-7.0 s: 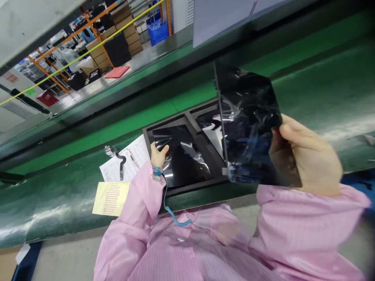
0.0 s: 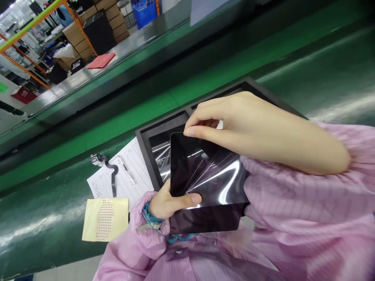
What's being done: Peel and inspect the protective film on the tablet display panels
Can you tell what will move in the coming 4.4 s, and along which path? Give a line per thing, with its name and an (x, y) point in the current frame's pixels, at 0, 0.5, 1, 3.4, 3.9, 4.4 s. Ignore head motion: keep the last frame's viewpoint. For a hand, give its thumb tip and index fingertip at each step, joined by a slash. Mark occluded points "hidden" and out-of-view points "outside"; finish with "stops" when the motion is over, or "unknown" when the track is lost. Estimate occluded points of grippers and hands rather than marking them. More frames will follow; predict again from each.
black tablet display panel: (208, 181) (210, 180) (207, 176) (142, 161) (141, 154) (144, 156)
left hand: (204, 197)/(205, 175) (203, 201)/(208, 183) (194, 197)/(196, 177) unknown
right hand: (183, 130)/(190, 139) (196, 92)/(201, 129) (220, 102)/(198, 110) (171, 210)/(151, 203) (184, 173)/(160, 180) (173, 208)/(157, 202)

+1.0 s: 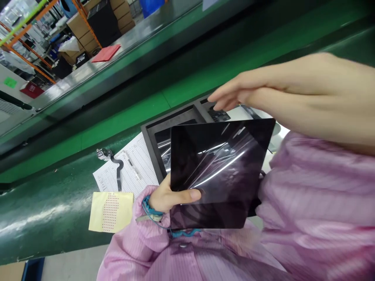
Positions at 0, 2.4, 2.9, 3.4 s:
black tablet display panel: (217, 173) (149, 156) (148, 149) (150, 151)
right hand: (236, 93)/(210, 103) (180, 208)/(158, 199) (194, 170)/(168, 176) (181, 205)/(164, 198)

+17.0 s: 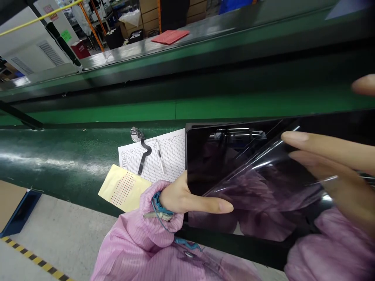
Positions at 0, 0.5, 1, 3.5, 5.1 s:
black tablet display panel: (275, 180) (232, 159) (247, 170) (223, 142) (254, 145)
left hand: (251, 220)/(239, 195) (207, 180)/(212, 169) (206, 196)/(204, 189) unknown

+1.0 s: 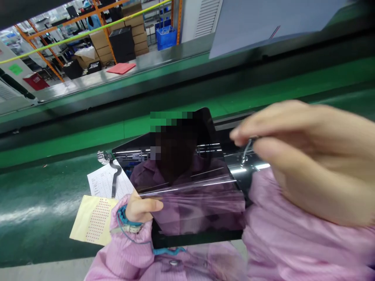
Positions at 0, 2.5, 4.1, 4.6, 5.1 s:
black tablet display panel: (185, 172) (158, 157) (180, 154) (178, 157) (164, 163)
right hand: (230, 196)/(207, 179) (168, 205)/(159, 203) (194, 103)/(182, 134) unknown

